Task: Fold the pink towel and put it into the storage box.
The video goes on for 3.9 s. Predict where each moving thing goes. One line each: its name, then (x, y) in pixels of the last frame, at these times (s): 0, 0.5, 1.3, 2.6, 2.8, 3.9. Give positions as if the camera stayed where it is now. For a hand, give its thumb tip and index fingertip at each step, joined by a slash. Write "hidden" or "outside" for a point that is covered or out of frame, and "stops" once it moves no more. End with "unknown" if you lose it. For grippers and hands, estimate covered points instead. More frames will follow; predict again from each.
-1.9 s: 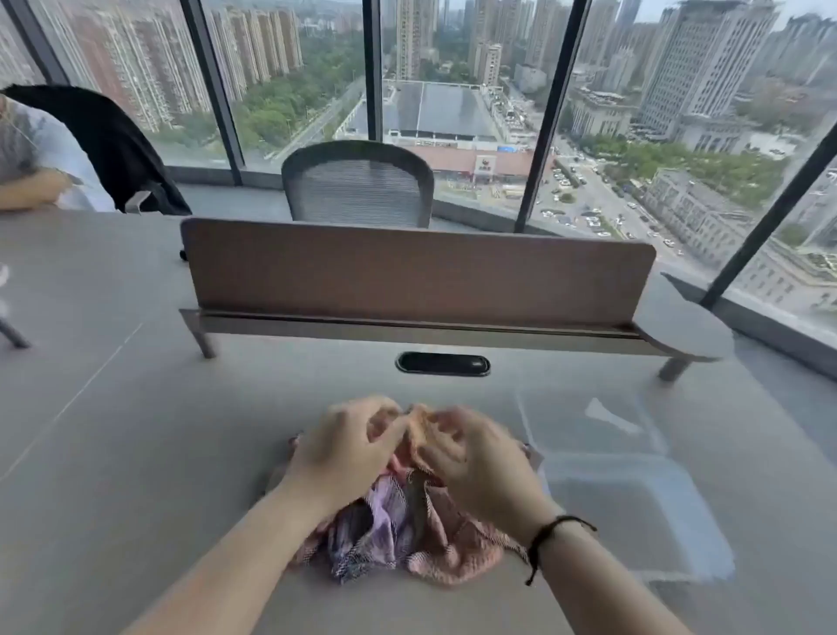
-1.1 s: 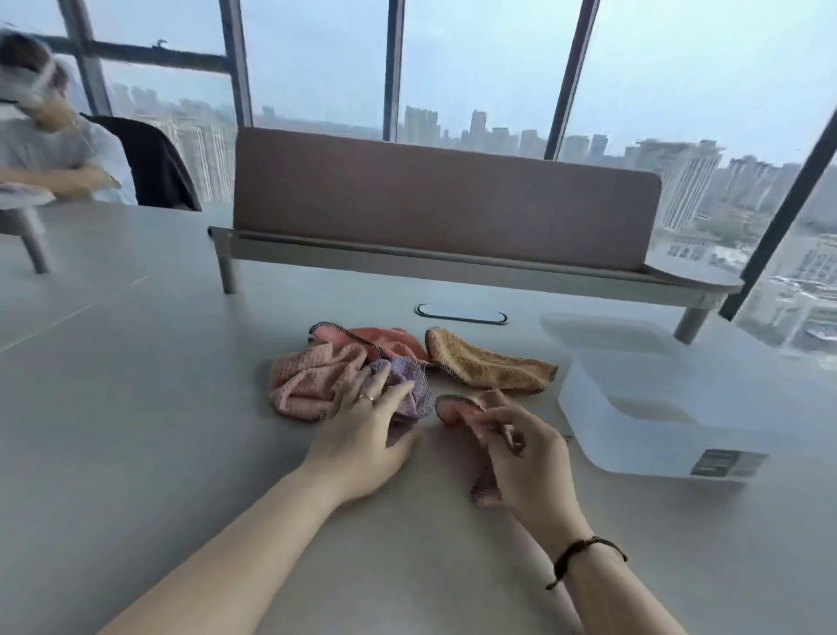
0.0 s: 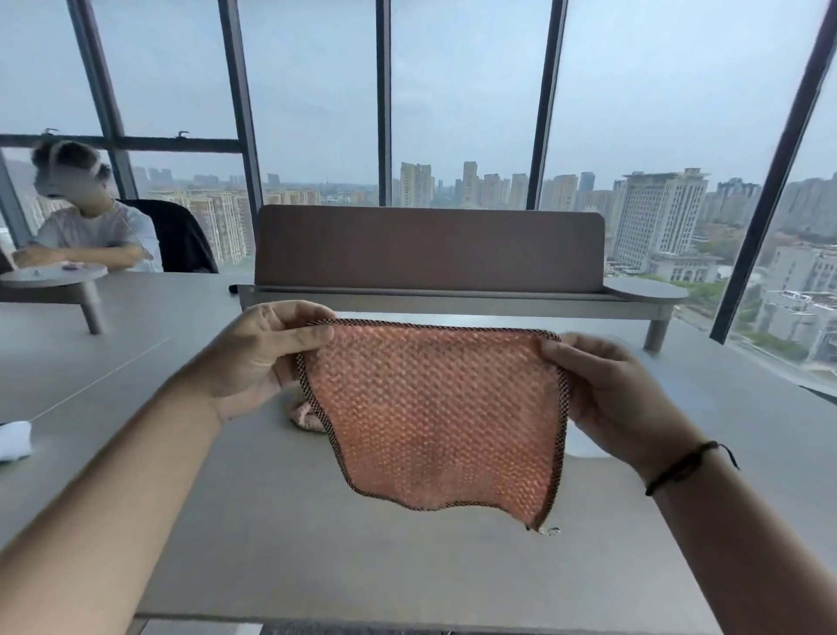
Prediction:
pink towel with striped trim: (438, 416) (427, 498) (433, 488) (432, 489) (435, 491) (427, 496)
left hand: (329, 341)/(336, 326) (366, 430)/(365, 421) (360, 497)/(360, 483) (361, 467)/(362, 455) (378, 448)/(372, 426) (425, 449)/(432, 429)
right hand: (547, 351)/(546, 366) (481, 420)/(484, 429) (516, 485)/(519, 474) (508, 496)/(511, 483) (500, 452)/(502, 442) (433, 439)/(439, 421)

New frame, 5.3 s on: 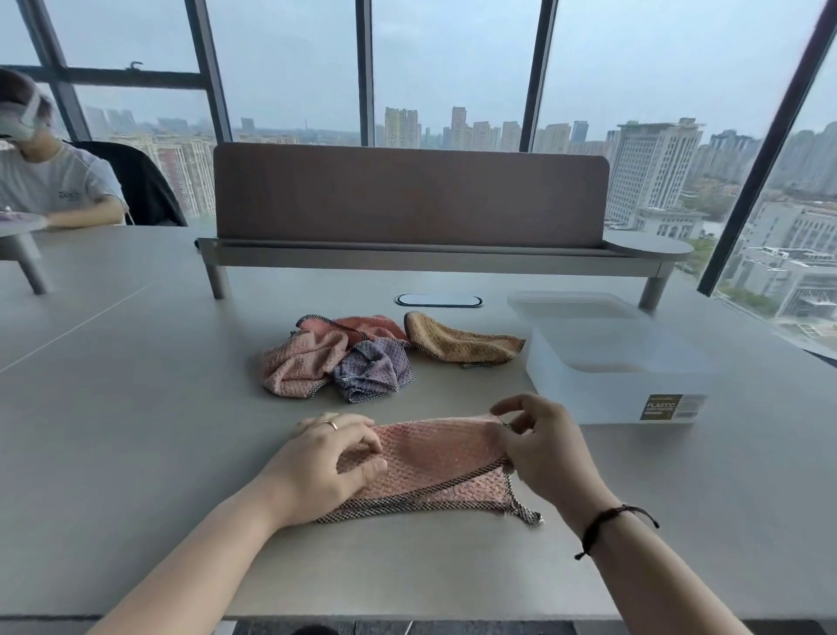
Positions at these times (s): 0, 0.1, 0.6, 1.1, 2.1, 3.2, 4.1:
pink towel with striped trim: (429, 465) (427, 466) (410, 471) (437, 480) (432, 490) (425, 462) (414, 445)
left hand: (385, 463)/(380, 451) (384, 466)/(380, 450) (367, 486)/(376, 452) (443, 477)/(442, 413) (407, 537)/(417, 522) (406, 453)/(390, 475) (385, 405)/(370, 420)
right hand: (493, 428)/(491, 418) (488, 441)/(490, 432) (477, 461)/(486, 458) (441, 461)/(444, 428) (472, 626)/(437, 510) (449, 506)/(452, 470) (431, 427)/(436, 400)

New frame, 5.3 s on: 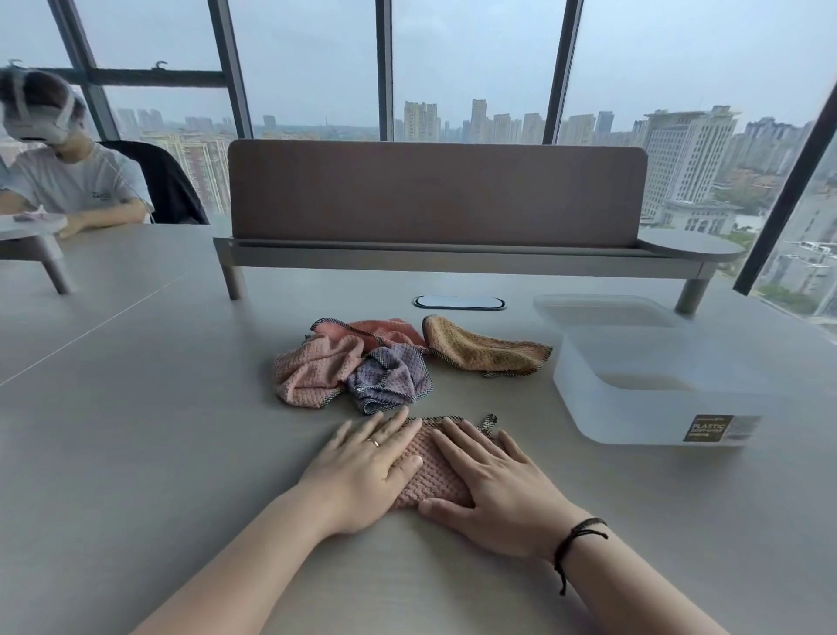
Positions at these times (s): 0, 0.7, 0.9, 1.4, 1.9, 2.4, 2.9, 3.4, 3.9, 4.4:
pink towel with striped trim: (429, 465) (433, 444) (432, 439) (429, 439) (421, 442) (423, 448) (422, 441) (442, 419) (532, 361) (618, 354)
left hand: (417, 455)/(420, 413) (414, 464)/(417, 453) (408, 433)/(404, 435) (407, 425)/(402, 417) (426, 448)/(436, 434) (424, 453)/(443, 412) (416, 445)/(429, 418) (441, 424)/(426, 404) (537, 388)/(521, 356) (595, 333)/(572, 312)
right hand: (422, 500)/(431, 421) (445, 493)/(452, 456) (457, 436)/(466, 437) (448, 417)/(463, 412) (417, 440)/(408, 412) (419, 458)/(426, 401) (421, 451)/(421, 400) (449, 415)/(464, 415) (534, 354)/(536, 330) (623, 354)/(624, 342)

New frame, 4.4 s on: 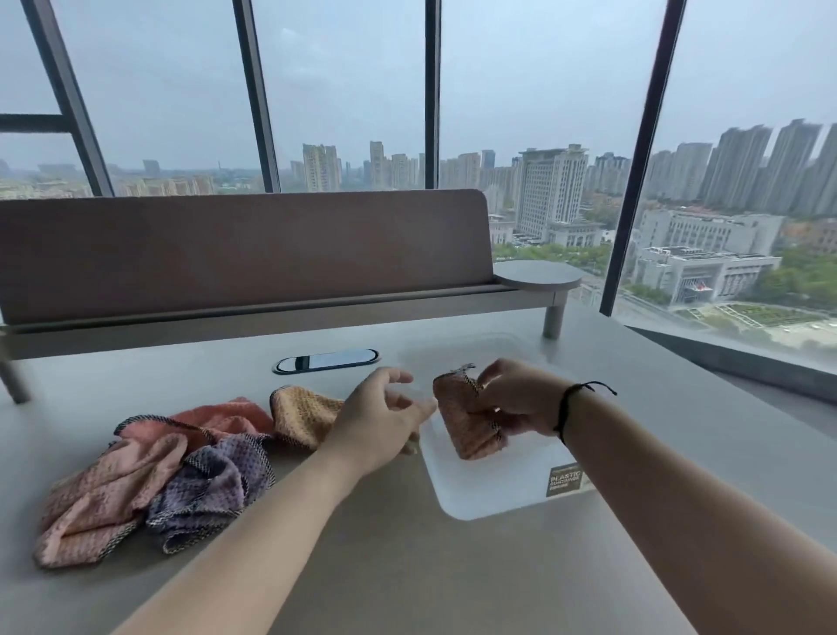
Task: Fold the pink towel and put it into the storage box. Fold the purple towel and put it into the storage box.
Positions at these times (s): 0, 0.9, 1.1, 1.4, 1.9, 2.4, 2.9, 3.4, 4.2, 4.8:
pink towel with striped trim: (467, 415) (454, 436) (454, 429) (453, 418) stops
purple towel with striped trim: (212, 488) (212, 488) (211, 489) (210, 489) (211, 486) (217, 494) (213, 507) (173, 582) (145, 501) (286, 617)
left hand: (435, 399)/(414, 374) (357, 450)/(358, 437) (265, 461)/(267, 456) (192, 547)/(192, 509) (194, 529)/(193, 519) (209, 549)/(199, 549) (91, 503)/(104, 491) (71, 515)/(114, 485) outside (157, 483)/(160, 480)
right hand: (476, 410)/(474, 398) (452, 428)/(464, 424) (368, 385)/(376, 389) (192, 544)/(224, 497) (199, 532)/(209, 529) (259, 510)/(236, 500) (269, 510)/(280, 499) (192, 627)/(182, 587) (236, 443)/(269, 434) (325, 469)/(336, 471)

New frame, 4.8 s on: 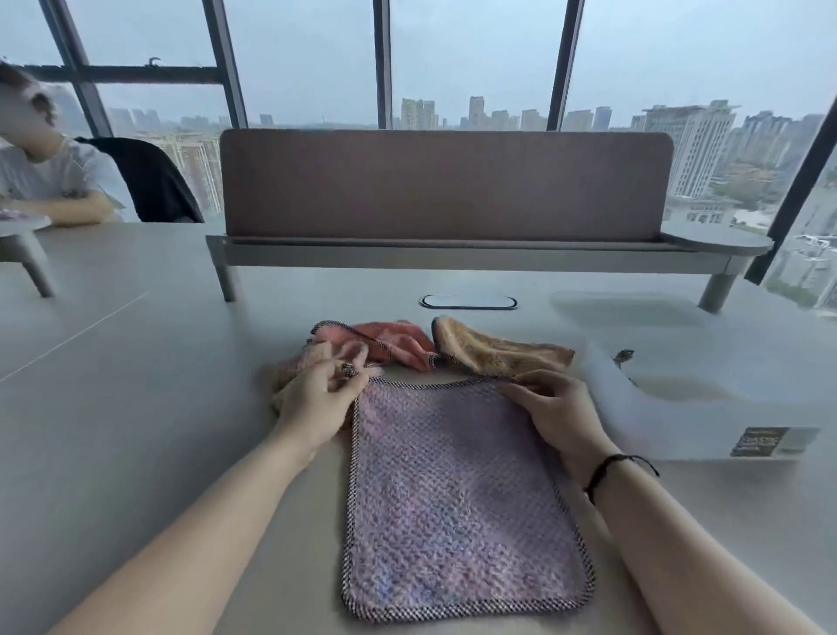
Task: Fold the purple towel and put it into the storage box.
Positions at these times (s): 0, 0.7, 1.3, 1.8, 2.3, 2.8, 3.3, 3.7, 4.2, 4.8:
purple towel with striped trim: (458, 500) (446, 478) (442, 496) (443, 498) (437, 500) (437, 500) (437, 500) (444, 496) (450, 497) (448, 470)
left hand: (371, 368)/(370, 367) (353, 378)/(356, 377) (330, 458)/(335, 494) (353, 513)/(336, 509) (391, 433)/(408, 416) (428, 462)/(419, 407) (406, 449)/(402, 418) (380, 453)/(367, 431) (378, 433)/(371, 424) (403, 436)/(396, 399)
right hand: (500, 386)/(508, 390) (517, 379)/(518, 391) (523, 503)/(544, 502) (537, 511)/(548, 511) (478, 426)/(477, 424) (439, 464)/(459, 413) (493, 450)/(495, 419) (515, 465)/(535, 450) (537, 456)/(529, 433) (555, 544)/(508, 526)

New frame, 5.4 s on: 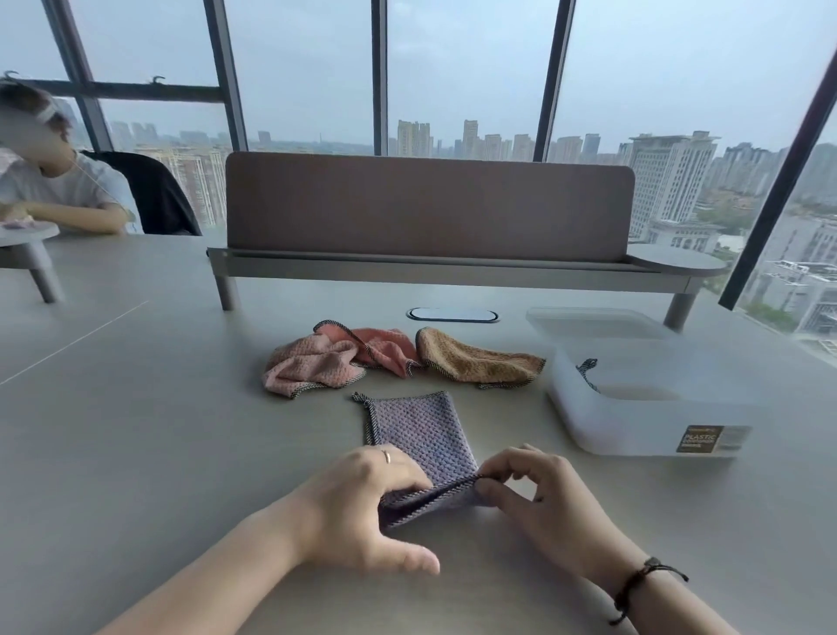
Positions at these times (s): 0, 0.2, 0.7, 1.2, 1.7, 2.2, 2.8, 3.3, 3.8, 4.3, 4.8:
purple towel with striped trim: (421, 452) (428, 451) (422, 434) (423, 434) (413, 452) (419, 435) (425, 427) (435, 422) (440, 416) (442, 418) (456, 420)
left hand: (440, 556)/(436, 487) (425, 494)/(432, 474) (404, 397)/(404, 403) (409, 406)/(394, 382) (414, 428)/(423, 403) (419, 431)/(421, 393) (422, 451)/(422, 443) (425, 453)/(420, 426) (417, 406)/(408, 411) (417, 400)/(401, 410) (458, 426)/(453, 402)
right hand: (476, 485)/(476, 486) (480, 465)/(476, 468) (445, 395)/(445, 387) (448, 398)/(451, 390) (403, 422)/(402, 393) (419, 438)/(431, 395) (434, 436)/(444, 392) (469, 445)/(449, 427) (470, 412)/(482, 427) (474, 410)/(486, 404) (472, 415)/(459, 405)

